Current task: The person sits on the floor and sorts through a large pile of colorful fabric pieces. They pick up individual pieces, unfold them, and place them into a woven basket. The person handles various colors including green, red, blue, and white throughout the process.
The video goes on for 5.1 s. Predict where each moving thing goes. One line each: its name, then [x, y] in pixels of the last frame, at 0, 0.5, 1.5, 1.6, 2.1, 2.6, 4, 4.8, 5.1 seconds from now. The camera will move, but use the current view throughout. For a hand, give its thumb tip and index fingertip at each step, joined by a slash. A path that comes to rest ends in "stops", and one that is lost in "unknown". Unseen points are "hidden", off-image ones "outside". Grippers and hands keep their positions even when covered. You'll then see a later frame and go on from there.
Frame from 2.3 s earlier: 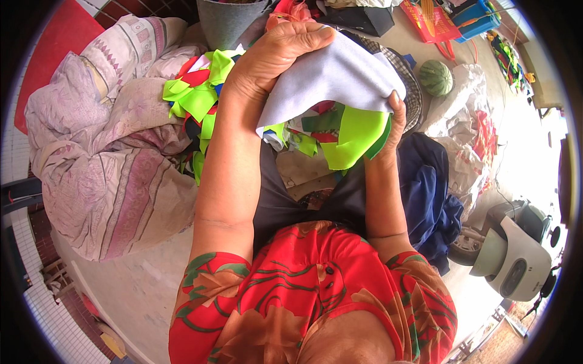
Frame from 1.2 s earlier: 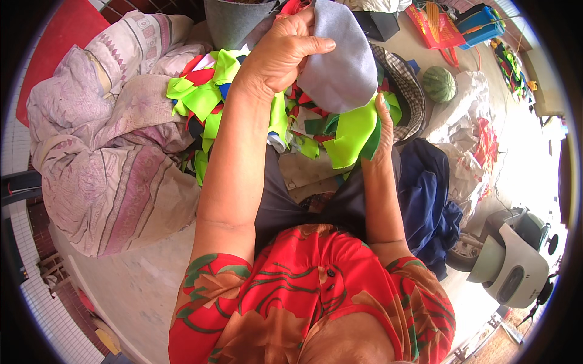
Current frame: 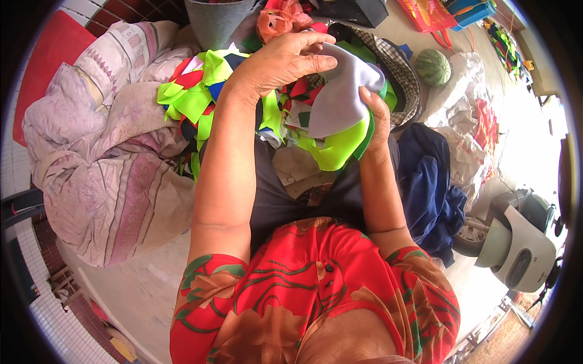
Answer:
light gray fabric piece: [344, 91] [333, 87] [320, 69] [320, 64] [286, 55] [192, 131] [195, 150] stops
lime and dark green fabric strips: [344, 144] [339, 141] [353, 126] [367, 131] [381, 141] [377, 134] [367, 95] [373, 60] [437, 46]
left hand: [333, 62]/[335, 42] [320, 28]/[328, 34] [310, 13]/[317, 17] [311, 10]/[316, 14] [249, 8]/[261, 10] [154, 126]/[159, 125] [348, 55]/[351, 58] [340, 34]/[340, 36] [336, 31]/[336, 36]
right hand: [364, 89]/[342, 78] [367, 82]/[349, 71] [376, 90]/[366, 88] [387, 99]/[378, 98] [400, 121]/[394, 119] [399, 121]/[394, 117] [418, 101]/[417, 102] [389, 52]/[388, 48] [463, 8]/[463, 1]

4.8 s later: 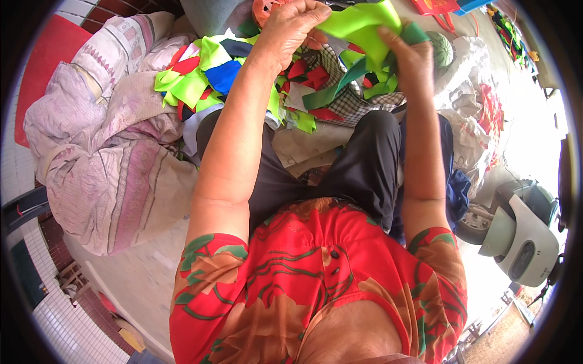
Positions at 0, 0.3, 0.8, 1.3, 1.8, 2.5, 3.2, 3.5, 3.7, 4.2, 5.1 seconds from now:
lime and dark green fabric strips: [366, 36] [433, 21] [375, 35] [339, 32] [339, 32] [339, 32] hidden hidden hidden hidden hidden
blue, red and gray fabric bunch: [222, 76] [222, 76] [222, 76] [222, 76] [227, 82] [299, 72] [325, 19] [328, 34] [341, 37] [322, 42] [335, 40]
left hand: [330, 11]/[331, 14] [326, 8]/[327, 14] [317, 5]/[322, 6] [377, 60]/[371, 60] [379, 55]/[373, 57] [333, 10]/[330, 10] [351, 47]/[352, 26] [337, 38]/[335, 14] [331, 34]/[330, 11] [337, 26]/[331, 1] [340, 31]/[348, 13]
right hand: [382, 28]/[382, 24] outside [391, 30]/[399, 31] [282, 79]/[284, 69] [247, 91]/[251, 73] [314, 63]/[310, 50] [391, 29]/[371, 14] [395, 49]/[388, 36] [410, 54]/[407, 46] [399, 43]/[386, 36] [388, 48]/[393, 27]

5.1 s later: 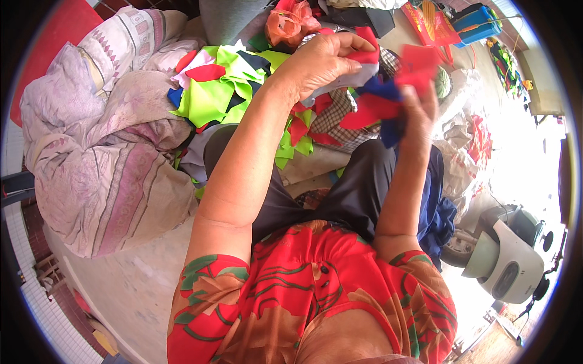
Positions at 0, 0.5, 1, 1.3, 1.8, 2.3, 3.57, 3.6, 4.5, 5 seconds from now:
blue, red and gray fabric bunch: [378, 84] [387, 91] [365, 98] [369, 87] [412, 60] [355, 92] hidden hidden hidden hidden
navy, red and lime fabric bunch: hidden hidden hidden hidden hidden hidden [296, 12] [293, 17] [310, 33] [293, 33]
left hand: [365, 65]/[373, 49] [362, 80]/[371, 63] [363, 74]/[367, 63] [352, 47]/[351, 40] [286, 3]/[288, 4] [349, 38]/[349, 40] [302, 10]/[296, 4] [298, 7]/[290, 1] [293, 18]/[297, 15] [303, 18]/[298, 8]
right hand: [405, 87]/[409, 66] [453, 88]/[425, 66] [359, 98]/[367, 64] [386, 80]/[386, 70] [422, 51]/[428, 46] [311, 94]/[314, 80] [329, 37]/[316, 33] [334, 36]/[321, 32] [341, 34]/[340, 23] [307, 53]/[315, 33]

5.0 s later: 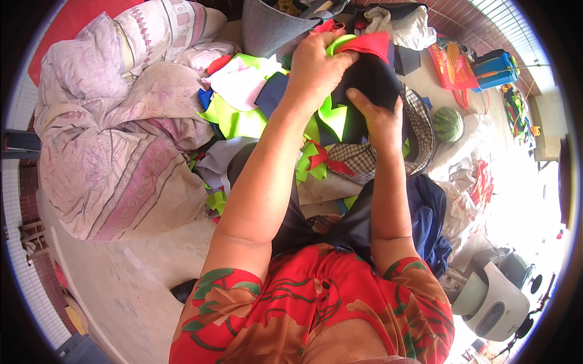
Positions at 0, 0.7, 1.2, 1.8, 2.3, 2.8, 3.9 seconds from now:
navy, red and lime fabric bunch: [363, 77] [346, 75] [348, 76] [376, 83] [367, 110] [399, 111] [352, 82]
left hand: [355, 55]/[350, 43] [329, 29]/[330, 23] [318, 22]/[329, 21] [372, 68]/[380, 56] [363, 63]/[369, 52] [328, 27]/[331, 25] [405, 122]/[404, 122]
right hand: [352, 89]/[362, 70] [390, 89]/[390, 80] [405, 86]/[401, 75] [380, 81]/[395, 65] [376, 90]/[384, 77] [418, 98]/[429, 89] [325, 102]/[331, 97]

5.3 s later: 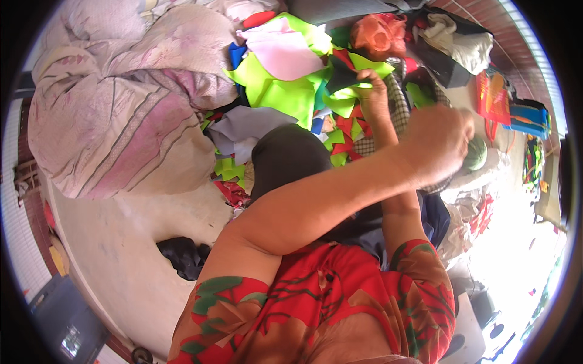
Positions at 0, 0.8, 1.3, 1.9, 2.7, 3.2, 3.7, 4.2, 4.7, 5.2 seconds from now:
navy fabric piece: [342, 75] [500, 211] [537, 218] [540, 233] hidden hidden hidden hidden hidden hidden
lime green fabric scrap: [357, 84] [448, 163] [441, 163] [442, 172] [474, 127] hidden hidden hidden hidden hidden
lime and pink fabric bunch: [281, 68] [281, 68] [281, 68] [281, 68] [281, 68] [281, 68] [273, 59] [294, 49] [442, 91] [480, 136]
left hand: [461, 136]/[462, 135] [461, 112]/[449, 95] [450, 89]/[426, 95] [461, 69]/[457, 65] [450, 57]/[444, 62] [468, 121]/[462, 121] [469, 119]/[463, 125] [467, 115]/[462, 118] [440, 56]/[432, 46] [473, 87]/[475, 86]
right hand: [353, 90]/[357, 78] [472, 132]/[466, 114] [462, 136]/[457, 119] [469, 148]/[467, 143] [495, 118]/[498, 115] [397, 104]/[402, 92] [283, 99]/[281, 62] [332, 61]/[328, 50] [454, 108]/[441, 83] [476, 126]/[466, 107]

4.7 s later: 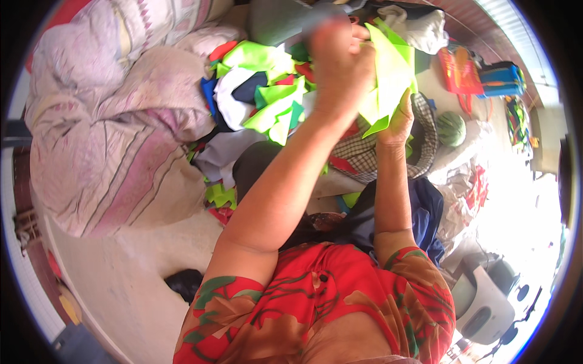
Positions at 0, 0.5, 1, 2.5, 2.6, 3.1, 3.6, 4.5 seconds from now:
lime and pink fabric bunch: [387, 77] [428, 106] [439, 115] [438, 121] [440, 125] [452, 128] [445, 131] [439, 144]
left hand: [377, 46]/[370, 40] [409, 63]/[416, 62] [398, 79]/[408, 70] [407, 113]/[414, 83] [407, 113]/[415, 83] [411, 111]/[418, 78] [424, 97]/[429, 87] [410, 115]/[409, 109]
right hand: [411, 91]/[393, 71] [432, 100]/[419, 85] [450, 130]/[446, 115] [444, 127]/[435, 110] [448, 129]/[440, 114] [446, 130]/[443, 115] [423, 124]/[430, 109] [422, 124]/[418, 110]

